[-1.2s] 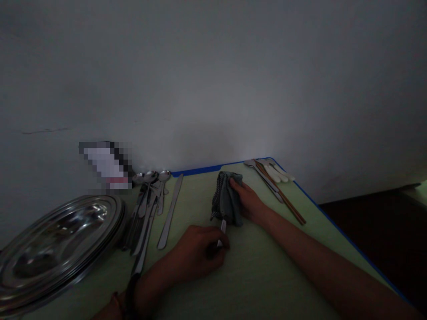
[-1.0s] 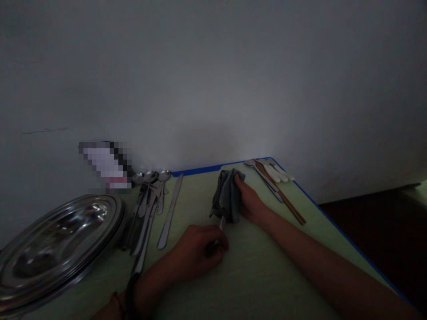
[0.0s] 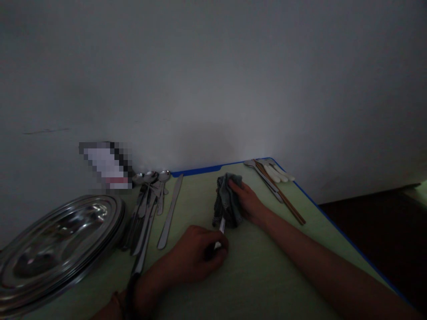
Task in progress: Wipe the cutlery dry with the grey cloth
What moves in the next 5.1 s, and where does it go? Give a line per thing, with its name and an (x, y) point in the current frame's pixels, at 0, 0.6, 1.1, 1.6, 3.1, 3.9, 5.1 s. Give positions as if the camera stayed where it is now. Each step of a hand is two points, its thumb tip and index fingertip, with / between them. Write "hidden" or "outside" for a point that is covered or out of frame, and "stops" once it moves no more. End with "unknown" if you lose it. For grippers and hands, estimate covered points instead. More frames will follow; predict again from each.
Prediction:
left hand: (222, 252)/(227, 253) (217, 252)/(227, 253) (219, 251)/(227, 254) (217, 251)/(227, 253) (219, 252)/(227, 254) (219, 250)/(228, 253) (229, 258)/(233, 239)
right hand: (228, 182)/(224, 184) (226, 186)/(223, 187) (229, 195)/(222, 186) (226, 189)/(223, 187) (228, 195)/(224, 190) (226, 193)/(222, 187) (234, 176)/(229, 182)

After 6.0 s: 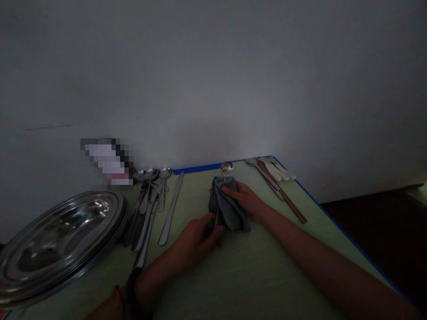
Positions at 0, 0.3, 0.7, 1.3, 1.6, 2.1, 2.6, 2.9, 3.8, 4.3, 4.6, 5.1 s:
long-handled metal spoon: (220, 204) (224, 204) (221, 202) (219, 210) (222, 215) (219, 215) (220, 216) (219, 216) (218, 212) (216, 214) (219, 218) (219, 220)
left hand: (223, 227)/(221, 235) (218, 234)/(213, 243) (215, 233)/(210, 243) (218, 222)/(213, 235) (221, 229)/(213, 241) (219, 227)/(215, 238) (221, 229)/(217, 237) (220, 228)/(216, 238) (218, 224)/(213, 236) (218, 225)/(216, 233) (219, 230)/(213, 240) (220, 235)/(212, 244)
right hand: (224, 187)/(220, 186) (233, 175)/(229, 182) (231, 178)/(231, 177) (230, 179)/(229, 179) (237, 173)/(228, 179) (226, 182)/(223, 188) (230, 177)/(224, 186) (226, 182)/(223, 184) unknown

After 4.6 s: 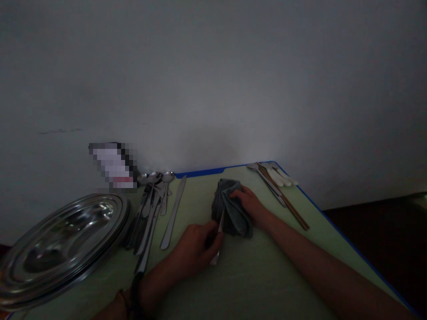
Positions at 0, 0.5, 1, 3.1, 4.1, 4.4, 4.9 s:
long-handled metal spoon: (222, 222) (221, 224) (222, 226) (223, 224) (220, 226) (224, 224) (230, 219)
left hand: (222, 235)/(216, 245) (222, 240)/(215, 249) (223, 241)/(214, 250) (222, 238)/(216, 248) (218, 241)/(216, 247) (223, 245)/(223, 243) (232, 258)/(223, 255)

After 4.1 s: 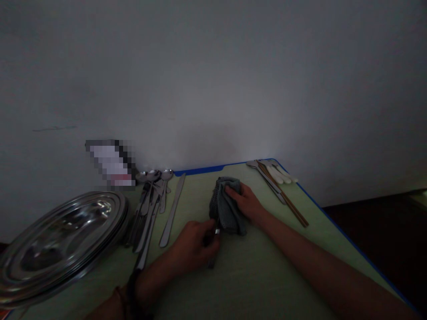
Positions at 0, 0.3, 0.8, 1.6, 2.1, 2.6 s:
grey cloth: (228, 205) (230, 201) (229, 202) (224, 214) (225, 216) (224, 200)
long-handled metal spoon: (219, 223) (223, 221) (228, 216) (218, 202) (218, 199) (224, 212)
left hand: (217, 238)/(214, 244) (221, 242)/(221, 240) (230, 255)/(221, 252) (214, 217)/(213, 230) (216, 218)/(213, 230) (220, 240)/(212, 251)
right hand: (226, 187)/(222, 186) (233, 180)/(229, 183) (232, 181)/(228, 184) (217, 205)/(215, 201) (216, 207)/(215, 201) (231, 182)/(228, 183)

